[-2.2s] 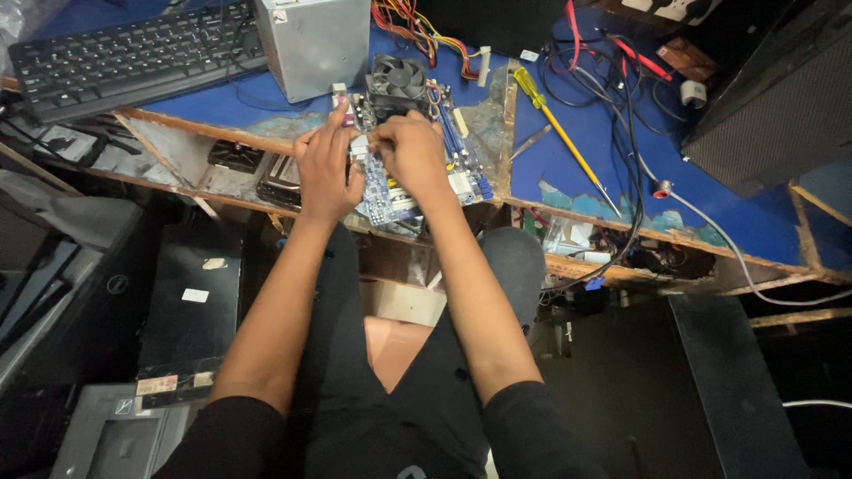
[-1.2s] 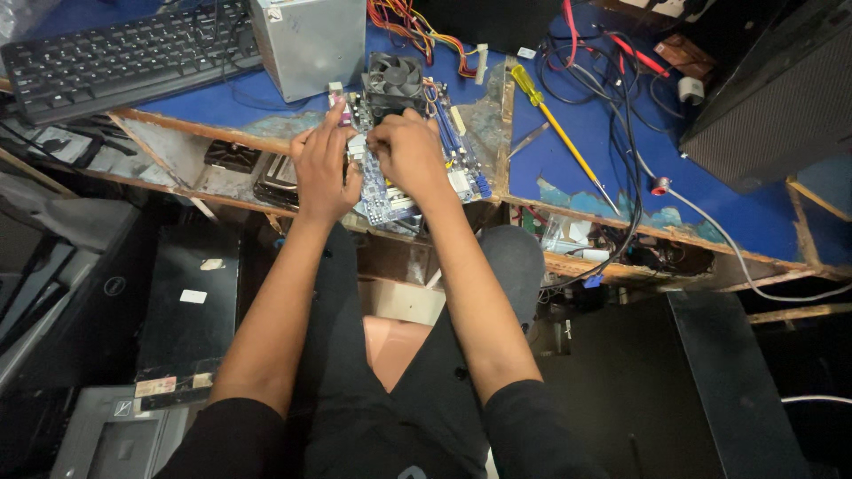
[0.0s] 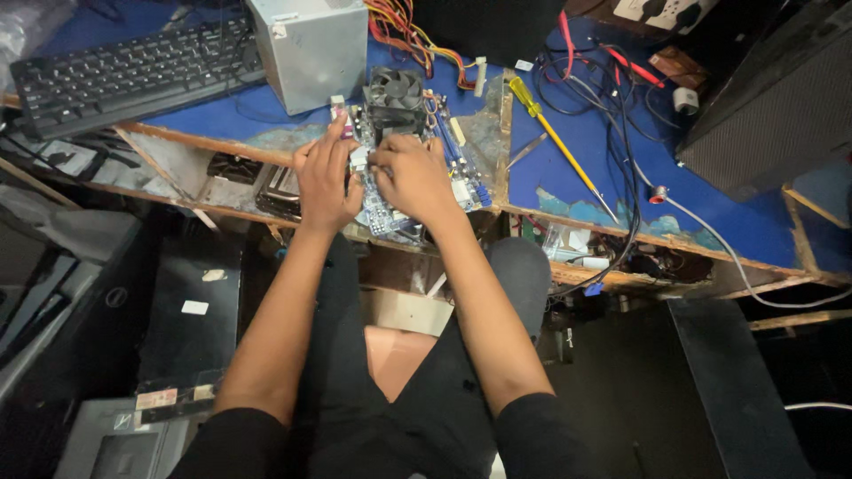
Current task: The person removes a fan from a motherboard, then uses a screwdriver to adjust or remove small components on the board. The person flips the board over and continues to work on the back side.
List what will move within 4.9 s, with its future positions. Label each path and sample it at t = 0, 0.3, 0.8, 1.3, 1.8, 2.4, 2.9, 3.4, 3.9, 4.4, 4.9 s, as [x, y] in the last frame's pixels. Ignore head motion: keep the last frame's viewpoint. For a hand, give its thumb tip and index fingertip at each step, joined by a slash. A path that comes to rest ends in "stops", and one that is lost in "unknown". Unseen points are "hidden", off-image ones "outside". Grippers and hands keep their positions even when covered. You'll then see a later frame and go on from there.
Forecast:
blue motherboard with attached fan: [407, 160] [411, 160] [436, 157] [452, 127] [450, 113] [456, 112] [458, 122] [454, 122] [458, 117] [471, 109] [475, 112]
left hand: [356, 178]/[354, 145] [352, 170]/[352, 143] [327, 155]/[318, 118] [348, 155]/[321, 114] [360, 156]/[346, 128] [364, 157]/[350, 131] [364, 158]/[346, 129] [377, 163]/[356, 125] [498, 207]/[462, 120] [488, 197]/[432, 99] [467, 157]/[459, 121]
right hand: [376, 172]/[371, 163] [385, 247]/[386, 192] [457, 203]/[437, 184] [533, 129]/[537, 118] [527, 109]/[532, 93] [533, 119]/[537, 101] [537, 132]/[538, 116] [527, 141]/[535, 117] [523, 139]/[536, 112] [526, 144]/[544, 114] [542, 138]/[555, 111]

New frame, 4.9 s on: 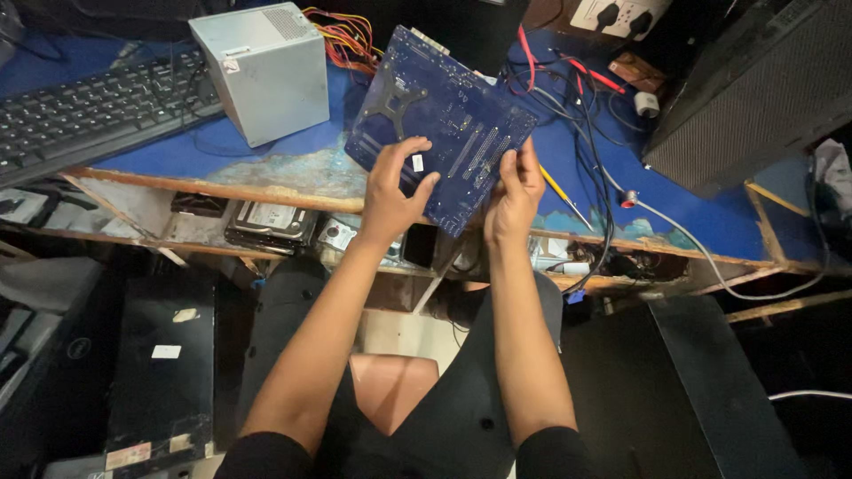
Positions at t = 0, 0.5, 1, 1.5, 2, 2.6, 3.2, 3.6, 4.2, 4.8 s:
blue motherboard with attached fan: [438, 130] [435, 126] [437, 121] [444, 122] [453, 127] [432, 126] [389, 112] [377, 111] [436, 130] [445, 117]
left hand: [435, 176]/[422, 142] [436, 162]/[422, 127] [418, 154]/[398, 125] [447, 203]/[437, 160] [400, 145]/[375, 112] [417, 181]/[410, 141] [350, 171]/[345, 129] [336, 165]/[330, 139] [490, 225]/[468, 166] [434, 151]/[438, 129]
right hand: [507, 152]/[517, 123] [500, 159]/[510, 130] [500, 154]/[509, 127] [508, 148]/[514, 125] [518, 151]/[533, 127] [493, 157]/[491, 128] [426, 150]/[415, 94] [403, 155]/[403, 92] [507, 139]/[496, 107] [481, 161]/[475, 97]

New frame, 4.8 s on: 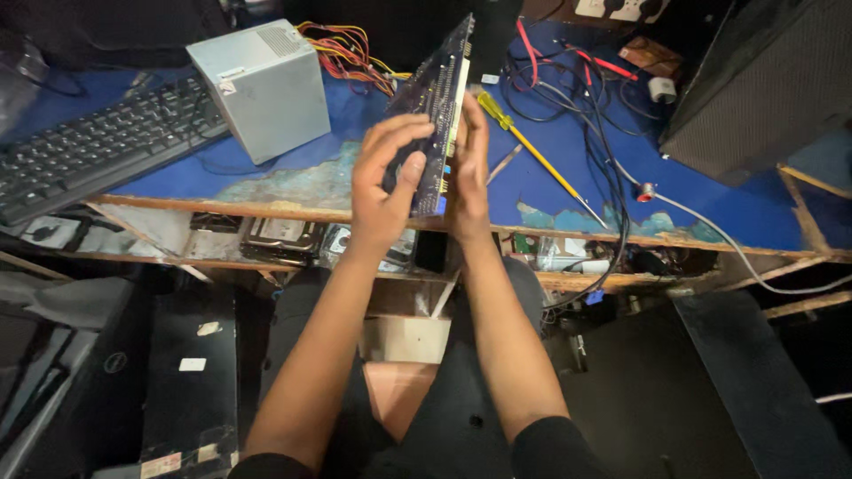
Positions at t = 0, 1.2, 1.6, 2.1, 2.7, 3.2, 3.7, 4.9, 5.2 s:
blue motherboard with attached fan: [434, 120] [424, 140] [425, 145] [423, 150] [418, 162] [413, 189] [400, 204] stops
left hand: [424, 156]/[427, 133] [427, 156]/[421, 145] [424, 159]/[414, 142] [421, 161]/[415, 141] [420, 133]/[414, 95] [403, 193]/[399, 156] [392, 213]/[386, 185] [391, 220]/[383, 193] [395, 221]/[392, 191]
right hand: [472, 162]/[467, 96] [453, 172]/[441, 130] [445, 182]/[423, 145] [445, 183]/[423, 139] [457, 178]/[465, 147] [436, 189]/[450, 165] [411, 207]/[441, 202] [403, 214]/[447, 216] [408, 215]/[439, 210]

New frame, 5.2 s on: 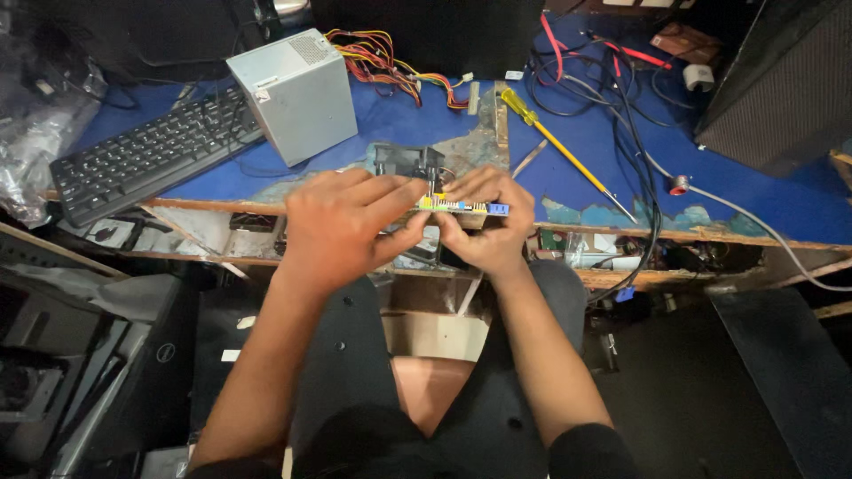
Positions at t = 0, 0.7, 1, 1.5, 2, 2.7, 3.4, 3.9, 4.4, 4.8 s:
blue motherboard with attached fan: [426, 202] [428, 192] [453, 162] [465, 153] [482, 148] [489, 155] [415, 188] [398, 204] [380, 202] [383, 200]
left hand: [424, 214]/[421, 186] [430, 210]/[424, 176] [447, 179]/[450, 137] [450, 175]/[451, 136] [471, 170]/[469, 128] [464, 195]/[483, 141] [372, 227]/[383, 164] [364, 248]/[371, 194] [368, 248]/[359, 201] [371, 253]/[358, 209]
right hand: [437, 210]/[467, 204] [442, 199]/[480, 177] [468, 173]/[502, 175] [476, 169]/[510, 168] [485, 160]/[519, 165] [493, 164]/[523, 164] [418, 190]/[451, 143] [397, 214]/[437, 167] [400, 217]/[435, 207] [399, 228]/[444, 214]

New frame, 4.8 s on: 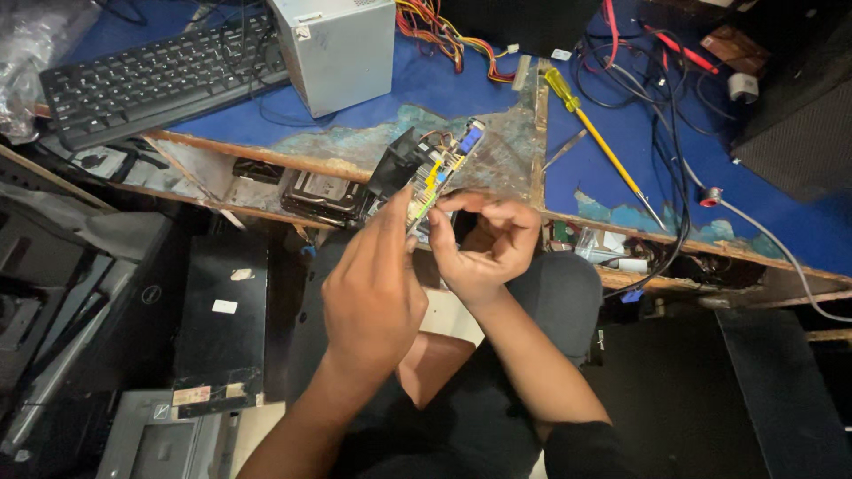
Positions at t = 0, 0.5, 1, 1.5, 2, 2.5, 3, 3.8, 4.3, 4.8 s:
right hand: [434, 213]/[492, 208] [434, 208]/[488, 206] [434, 209]/[479, 208] [432, 212]/[477, 210] [435, 209]/[479, 203] [433, 207]/[473, 200] [432, 203]/[464, 196] [437, 194]/[485, 175] [440, 194]/[492, 192] [436, 197]/[471, 181]

